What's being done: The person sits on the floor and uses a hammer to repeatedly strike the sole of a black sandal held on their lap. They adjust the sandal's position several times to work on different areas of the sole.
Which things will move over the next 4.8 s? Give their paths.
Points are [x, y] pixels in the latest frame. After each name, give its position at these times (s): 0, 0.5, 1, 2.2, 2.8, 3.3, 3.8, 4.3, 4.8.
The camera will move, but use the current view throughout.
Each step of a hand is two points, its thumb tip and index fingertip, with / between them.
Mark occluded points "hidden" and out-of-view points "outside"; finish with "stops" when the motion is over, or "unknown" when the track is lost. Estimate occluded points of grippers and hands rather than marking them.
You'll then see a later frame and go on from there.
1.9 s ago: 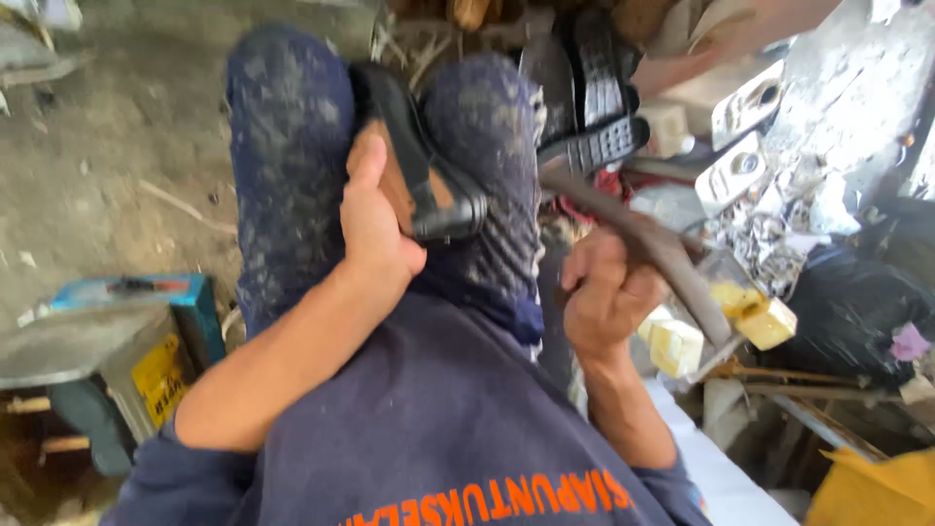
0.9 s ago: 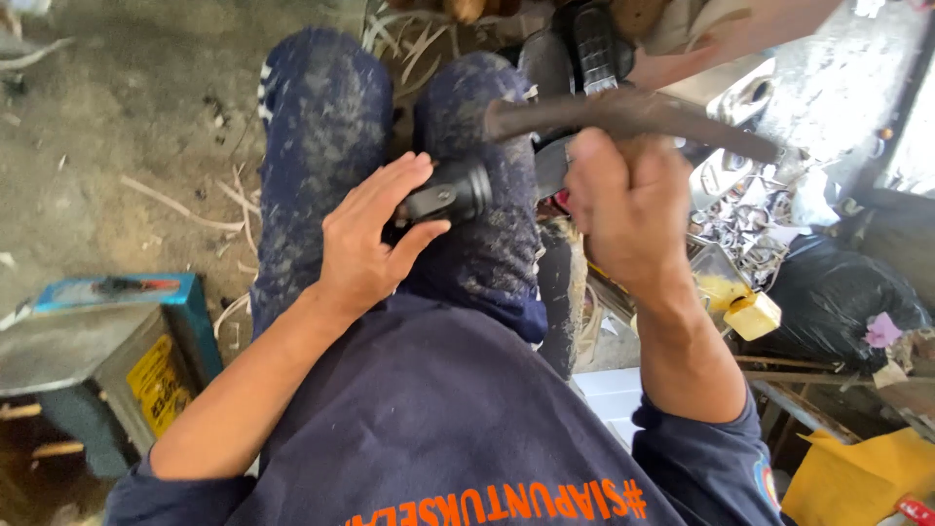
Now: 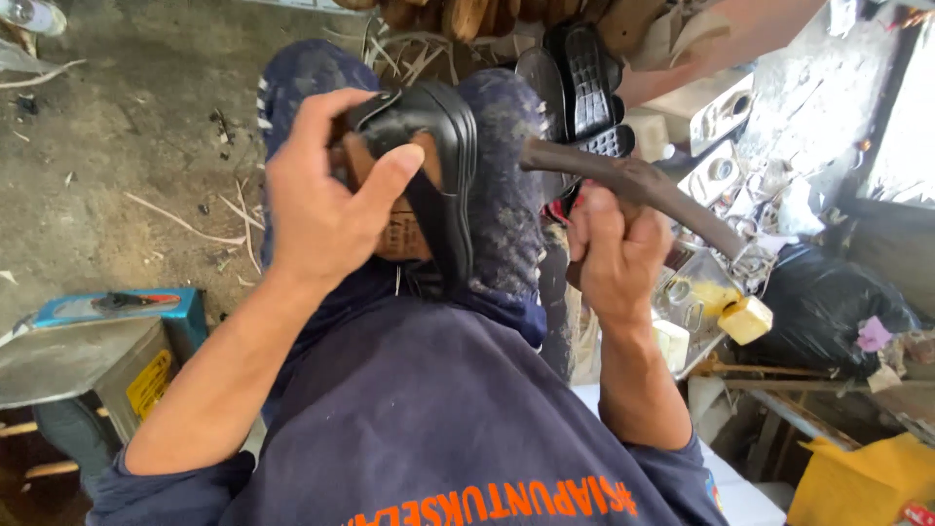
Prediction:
black sandal on a wooden last: [421, 183] [420, 191] [421, 193] [397, 141] [403, 143] [418, 151] [448, 149] [418, 219] [420, 199]
rusty cobbler's hammer: [636, 183] [592, 108] [573, 183] [609, 114] [557, 213] [537, 274] [624, 245] [634, 260] [629, 256]
left hand: [409, 157]/[379, 110] [406, 136]/[386, 99] [400, 132]/[383, 95] [415, 149]/[376, 125] [407, 116]/[379, 108] [392, 107]/[404, 118] [474, 196]/[457, 97] [519, 232]/[495, 179] [521, 223]/[497, 178]
right hand: [599, 191]/[574, 222] [540, 135]/[519, 195] [536, 187]/[511, 225] [556, 131]/[546, 168] [547, 213]/[538, 239] [538, 250]/[535, 250] [604, 252]/[586, 246] [605, 251]/[579, 277] [557, 247]/[565, 234]

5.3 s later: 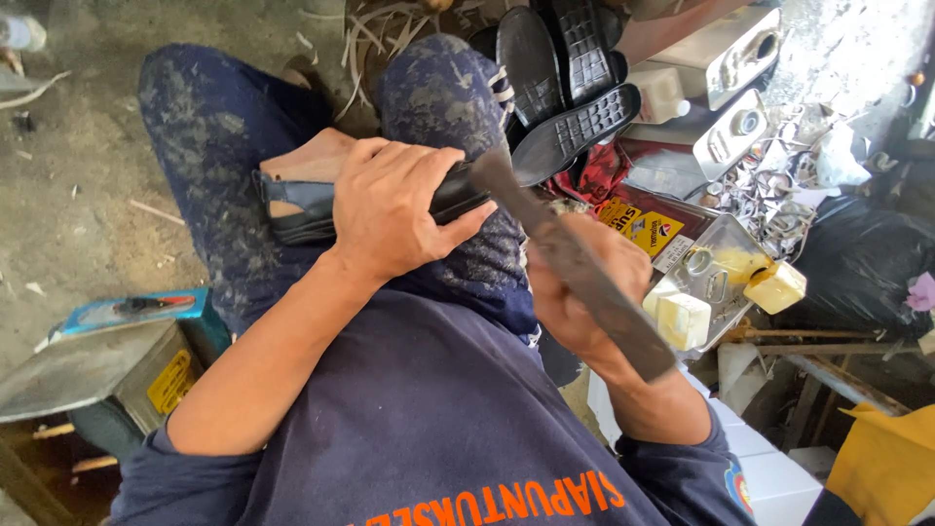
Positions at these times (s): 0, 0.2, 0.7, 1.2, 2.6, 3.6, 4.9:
black sandal on a wooden last: [373, 193] [373, 194] [377, 190] [385, 187] [366, 207] [392, 213] [375, 222]
rusty cobbler's hammer: [567, 256] [556, 254] [628, 211] [643, 191] [563, 341] [603, 367] [580, 346]
left hand: [489, 204]/[459, 159] [487, 204]/[458, 160] [493, 201]/[456, 162] [500, 204]/[462, 164] [462, 269]/[436, 198] [484, 260]/[464, 195] [457, 289]/[449, 208]
right hand: [534, 240]/[537, 237] [502, 256]/[513, 226] [578, 213]/[572, 221] [600, 200]/[578, 217] [531, 310]/[540, 334] [545, 361]/[558, 356] [528, 346]/[553, 319]

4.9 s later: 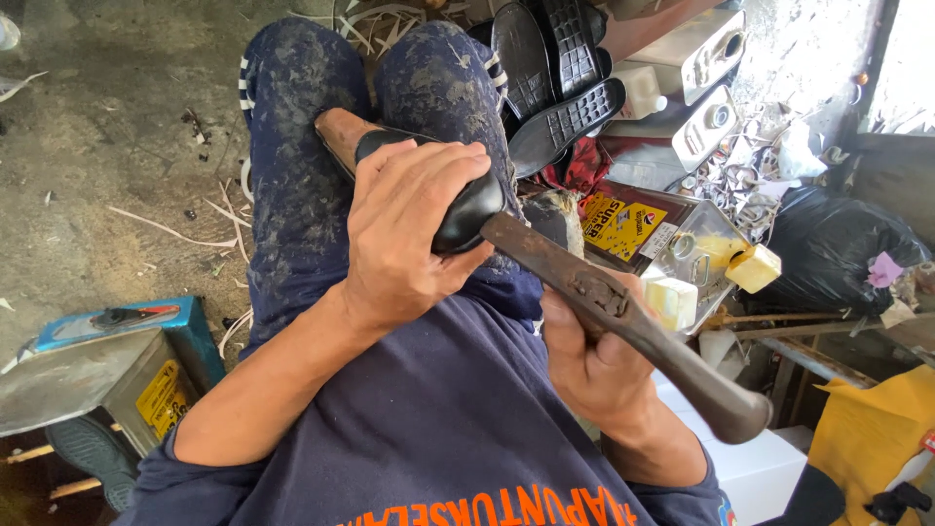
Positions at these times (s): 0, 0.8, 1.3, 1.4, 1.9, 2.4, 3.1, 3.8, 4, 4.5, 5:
black sandal on a wooden last: [416, 178] [412, 194] [406, 198] [402, 195] [390, 200] [367, 212] [301, 210] [339, 208] [379, 160] [402, 151] [391, 160]
rusty cobbler's hammer: [606, 300] [662, 273] [624, 278] [643, 272] [623, 258] [534, 200] [569, 267] [557, 195] [617, 185] [758, 229] [598, 194]
left hand: [500, 239]/[485, 166] [491, 239]/[467, 196] [476, 252]/[453, 209] [479, 247]/[449, 212] [459, 270]/[426, 236] [425, 283]/[386, 232] [341, 292]/[305, 229] [412, 267]/[369, 200] [509, 189]/[476, 124] [529, 165]/[490, 124] [516, 165]/[477, 133]
right hand: [557, 303]/[578, 277] [600, 284]/[579, 306] [573, 289]/[562, 315] [583, 283]/[578, 324] [567, 274]/[557, 319] [520, 251]/[532, 229] [496, 281]/[501, 250] [524, 215]/[507, 233] [591, 198]/[573, 204] [695, 212]/[683, 212] [567, 197]/[585, 174]

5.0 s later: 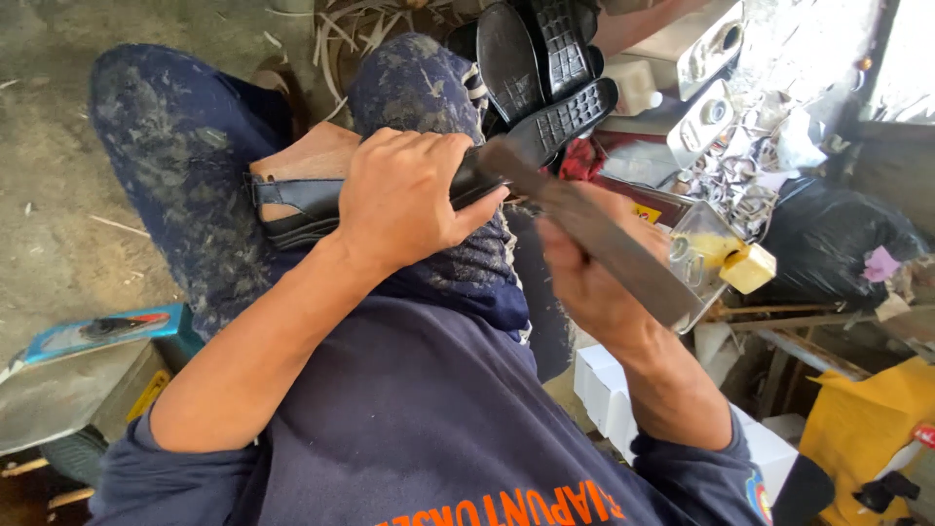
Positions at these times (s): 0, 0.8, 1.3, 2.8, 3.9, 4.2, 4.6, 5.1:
black sandal on a wooden last: [373, 187] [384, 187] [385, 187] [379, 239] [359, 263] [363, 268] [352, 264] [301, 275]
rusty cobbler's hammer: [587, 226] [585, 214] [619, 210] [624, 240] [548, 371] [572, 361] [563, 349] [520, 294]
left hand: [504, 190]/[462, 157] [506, 202]/[460, 164] [508, 204]/[470, 166] [454, 320]/[430, 246] [432, 342]/[411, 279] [418, 346]/[394, 283] [400, 349]/[368, 284] [321, 362]/[280, 293]
right hand: [555, 231]/[575, 204] [547, 212]/[557, 197] [586, 213]/[578, 266] [582, 251]/[564, 266] [524, 363]/[542, 387] [526, 361]/[532, 355] [525, 343]/[509, 379] [460, 303]/[459, 342]

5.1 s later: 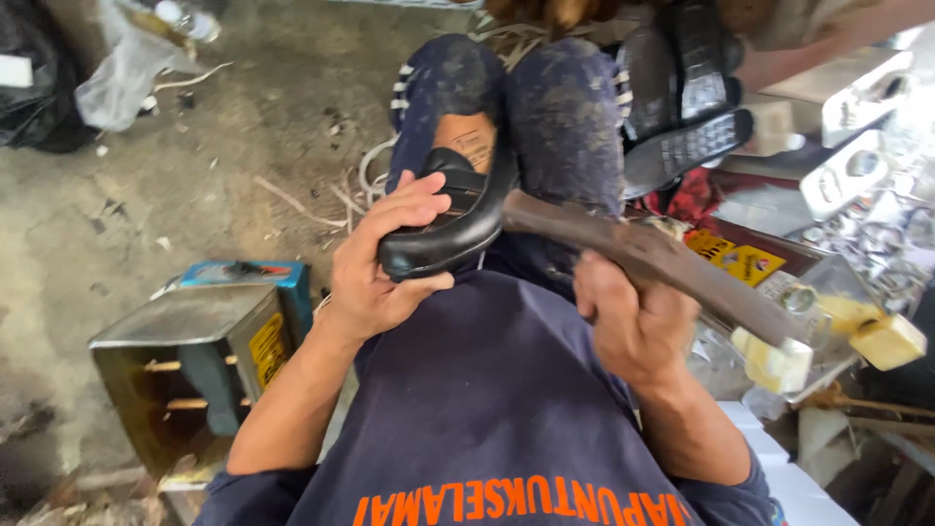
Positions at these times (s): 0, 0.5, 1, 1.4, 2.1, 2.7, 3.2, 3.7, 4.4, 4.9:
black sandal on a wooden last: [456, 200] [436, 195] [415, 189] [419, 192] [490, 167] [498, 162] [487, 167] stops
rusty cobbler's hammer: [646, 254] [555, 257] [540, 232] [553, 227] [743, 199] [806, 189] [783, 155] [737, 188] [712, 197] [738, 166]
left hand: [458, 279]/[433, 215] [420, 273]/[398, 211] [403, 260]/[355, 216] [397, 259]/[350, 213] [597, 189]/[571, 132] [620, 181]/[567, 148] [615, 181]/[561, 150] stops
right hand: [584, 254]/[574, 296] [512, 253]/[521, 240] [490, 234]/[500, 231] [506, 237]/[516, 238] [716, 204]/[683, 246] [714, 189]/[710, 167] [721, 171]/[699, 204] [683, 200]/[680, 178] [680, 186]/[676, 177] [707, 172]/[691, 178]

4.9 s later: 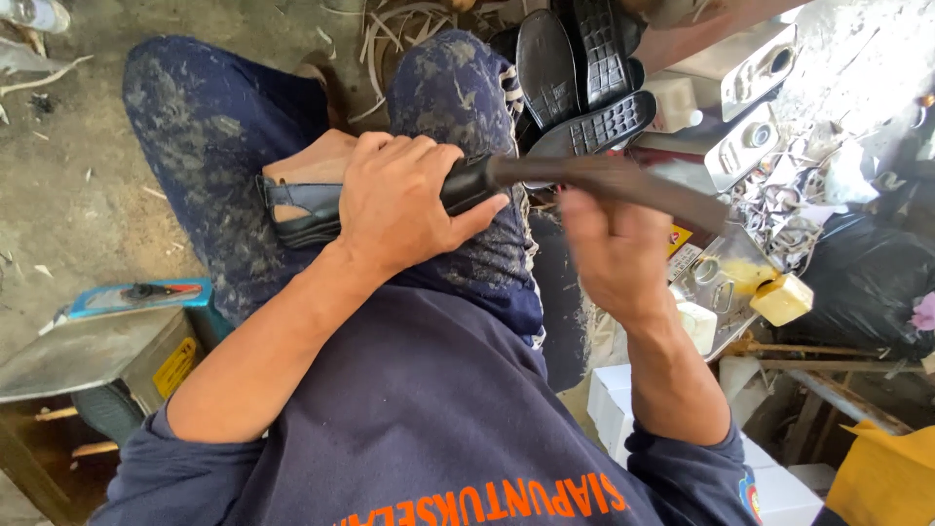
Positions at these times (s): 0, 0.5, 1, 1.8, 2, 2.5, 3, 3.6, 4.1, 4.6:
black sandal on a wooden last: [377, 190] [395, 185] [397, 237] [368, 258] [374, 243] [378, 238] [339, 264] [363, 207] [386, 201] [381, 183]
rusty cobbler's hammer: [614, 178] [615, 155] [620, 259] [527, 353] [567, 354] [608, 315] [550, 216] [629, 198] [653, 182] [617, 129]
left hand: [502, 200]/[451, 169] [514, 207]/[464, 166] [454, 311]/[429, 244] [434, 321]/[412, 251] [435, 314]/[413, 246] [424, 307]/[396, 243] [379, 343]/[327, 275] [384, 251]/[374, 194] [402, 237]/[407, 209] [394, 234]/[376, 185]
right hand: [584, 186]/[574, 190] [595, 172]/[589, 202] [570, 266]/[569, 315] [560, 334]/[536, 292] [581, 306]/[568, 330] [537, 308]/[532, 342] [516, 228]/[507, 254] [602, 206]/[596, 221] [609, 191]/[590, 222] [579, 154]/[576, 202]

